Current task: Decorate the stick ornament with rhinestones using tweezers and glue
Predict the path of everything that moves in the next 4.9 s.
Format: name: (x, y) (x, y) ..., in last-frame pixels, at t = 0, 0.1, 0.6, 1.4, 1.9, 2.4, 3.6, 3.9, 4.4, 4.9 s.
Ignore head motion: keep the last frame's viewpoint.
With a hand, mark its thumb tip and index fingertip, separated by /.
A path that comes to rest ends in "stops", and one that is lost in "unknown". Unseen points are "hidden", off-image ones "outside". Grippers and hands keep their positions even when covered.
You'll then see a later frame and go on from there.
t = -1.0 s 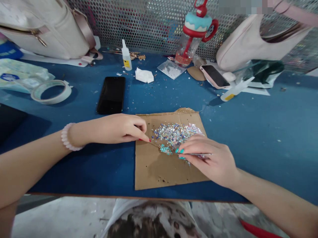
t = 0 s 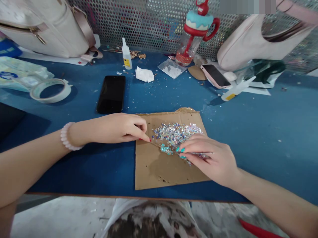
metal tweezers: (192, 153) (192, 153) (191, 152) (192, 156) (197, 148) (197, 143) (196, 132) stops
right hand: (183, 151)/(182, 155) (183, 150)/(182, 154) (183, 150)/(181, 154) (182, 155)/(183, 159) (186, 148)/(187, 151) (187, 143)/(187, 147) (188, 132)/(186, 134) stops

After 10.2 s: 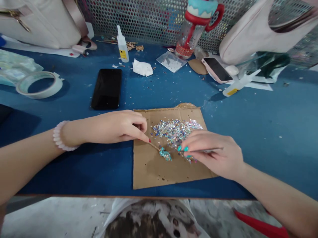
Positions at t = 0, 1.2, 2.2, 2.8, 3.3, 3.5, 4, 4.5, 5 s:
gold stick ornament with turquoise head: (160, 151) (161, 156) (161, 157) (161, 156) (160, 156) (160, 156) (160, 156) (160, 156) (156, 157)
metal tweezers: (199, 151) (195, 175) (194, 175) (194, 175) (196, 164) (198, 150) (192, 144) (191, 145) (195, 143)
left hand: (140, 135)/(149, 142) (147, 141)/(154, 144) (151, 139)/(151, 143) (151, 138)/(151, 143) (152, 140)/(151, 142) (152, 140)/(149, 142) (149, 141)/(150, 143) (149, 139)/(149, 141) (146, 139)/(149, 143)
right hand: (186, 150)/(186, 155) (186, 169)/(181, 175) (183, 170)/(180, 175) (183, 169)/(182, 175) (183, 162)/(184, 165) (185, 150)/(185, 154) (183, 143)/(182, 146) (182, 144)/(181, 147) (185, 141)/(184, 145)

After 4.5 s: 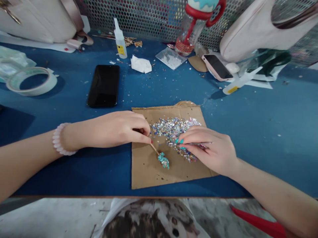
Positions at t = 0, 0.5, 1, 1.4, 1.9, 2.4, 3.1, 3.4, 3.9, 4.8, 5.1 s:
metal tweezers: (191, 143) (196, 142) (198, 144) (198, 165) (195, 166) (196, 166) (199, 161) (200, 134) (194, 131) (195, 131) (196, 128)
right hand: (182, 142)/(181, 145) (186, 140)/(184, 144) (186, 142)/(186, 146) (185, 163)/(184, 166) (181, 162)/(181, 167) (181, 162)/(182, 167) (184, 158)/(184, 162) (188, 135)/(187, 138) (186, 131)/(184, 134) (189, 132)/(186, 134) (191, 128)/(188, 131)

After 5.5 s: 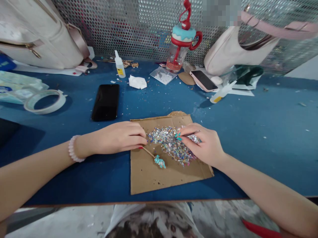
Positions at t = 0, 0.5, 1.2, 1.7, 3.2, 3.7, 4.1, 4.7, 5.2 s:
metal tweezers: (186, 135) (186, 134) (184, 138) (185, 137) (189, 139) (189, 141) (189, 142) (192, 150) (196, 151)
left hand: (141, 145)/(145, 144) (140, 130)/(147, 123) (141, 135)/(150, 129) (142, 136)/(150, 130) unknown
right hand: (181, 135)/(180, 138) (179, 135)/(177, 136) (177, 140)/(176, 141) (179, 138)/(179, 140) (182, 140)/(182, 144) (182, 143)/(182, 145) (182, 143)/(182, 147) (186, 152)/(186, 155) (190, 156)/(191, 157)

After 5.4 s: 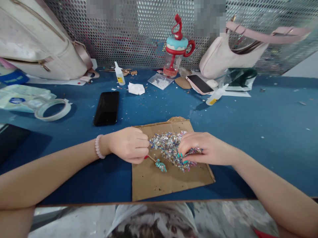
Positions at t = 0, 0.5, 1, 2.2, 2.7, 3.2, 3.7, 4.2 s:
metal tweezers: (188, 153) (180, 152) (182, 142) (179, 145) (181, 148) (181, 148) (182, 147) (184, 143)
left hand: (147, 155)/(139, 153) (148, 153)/(140, 152) (149, 153)/(141, 152) (149, 148)/(141, 149) stops
right hand: (181, 159)/(183, 159) (173, 156)/(173, 154) (177, 148)/(176, 146) (172, 150)/(174, 152) (174, 152)/(176, 155) (174, 153)/(176, 156) (176, 151)/(178, 154) (178, 148)/(181, 150)

